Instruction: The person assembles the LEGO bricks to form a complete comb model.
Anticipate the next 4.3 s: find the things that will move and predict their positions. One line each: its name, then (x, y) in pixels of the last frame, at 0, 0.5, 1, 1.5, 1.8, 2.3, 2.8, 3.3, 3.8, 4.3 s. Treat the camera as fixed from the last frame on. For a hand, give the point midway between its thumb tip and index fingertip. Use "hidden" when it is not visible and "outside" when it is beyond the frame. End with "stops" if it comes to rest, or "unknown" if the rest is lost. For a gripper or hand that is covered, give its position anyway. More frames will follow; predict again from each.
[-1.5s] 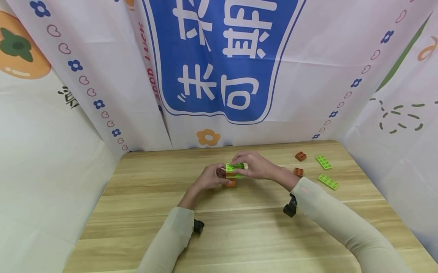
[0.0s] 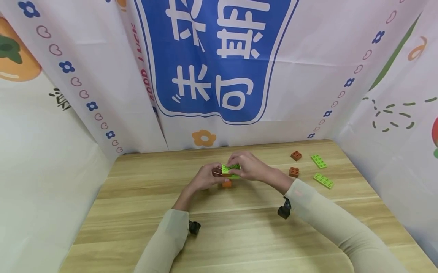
right hand: (221, 170) (221, 170) (230, 167) (242, 166) (252, 165) (266, 167) (278, 170) (284, 172) stops

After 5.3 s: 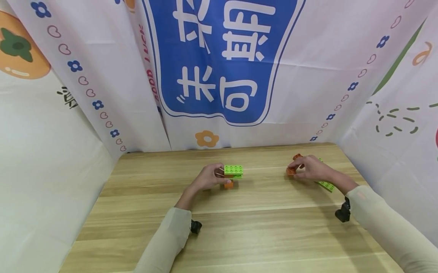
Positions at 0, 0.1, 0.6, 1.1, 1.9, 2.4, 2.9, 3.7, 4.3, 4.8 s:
orange-brown 2x2 LEGO brick: (291, 171) (289, 172) (280, 169) (270, 165) (255, 164) (245, 163) (236, 164) (231, 166) stops
right hand: (284, 172) (283, 172) (274, 170) (264, 166) (249, 165) (238, 164) (230, 165) (224, 167) stops

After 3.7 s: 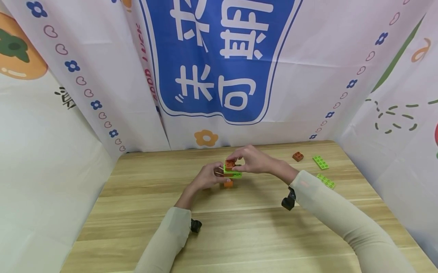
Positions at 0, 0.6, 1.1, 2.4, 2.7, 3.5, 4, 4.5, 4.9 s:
right hand: (223, 166) (222, 166) (221, 166) (221, 166) (221, 165) (237, 161) (250, 164) (265, 166) (275, 170)

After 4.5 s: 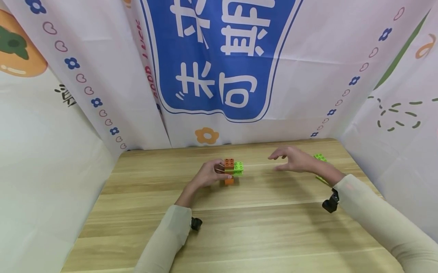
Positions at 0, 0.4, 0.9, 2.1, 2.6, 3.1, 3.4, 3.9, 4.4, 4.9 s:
lime green 2x4 LEGO plate: (322, 180) (322, 180) (322, 180) (324, 177) (324, 178) (325, 178) (325, 178) (322, 177) (316, 174) (311, 170)
right hand: (266, 164) (276, 168) (289, 171) (310, 179) (315, 179) (316, 179) (315, 179) (313, 177) (307, 174) (302, 170)

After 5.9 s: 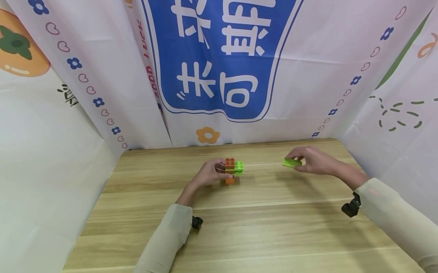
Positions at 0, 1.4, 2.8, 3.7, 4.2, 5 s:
lime green 2x4 LEGO plate: (292, 163) (261, 159) (237, 160) stops
right hand: (284, 164) (252, 160) (228, 161) (224, 161) stops

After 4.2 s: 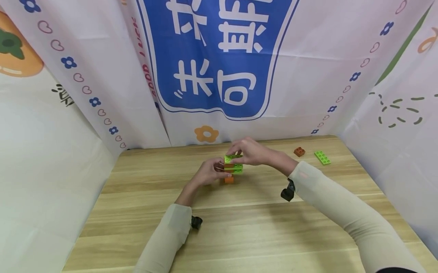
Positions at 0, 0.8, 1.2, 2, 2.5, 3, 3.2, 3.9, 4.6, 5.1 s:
right hand: (222, 160) (222, 161) (221, 161) (239, 150) (255, 149) (268, 150) (273, 150) (286, 151) (290, 153) (290, 154)

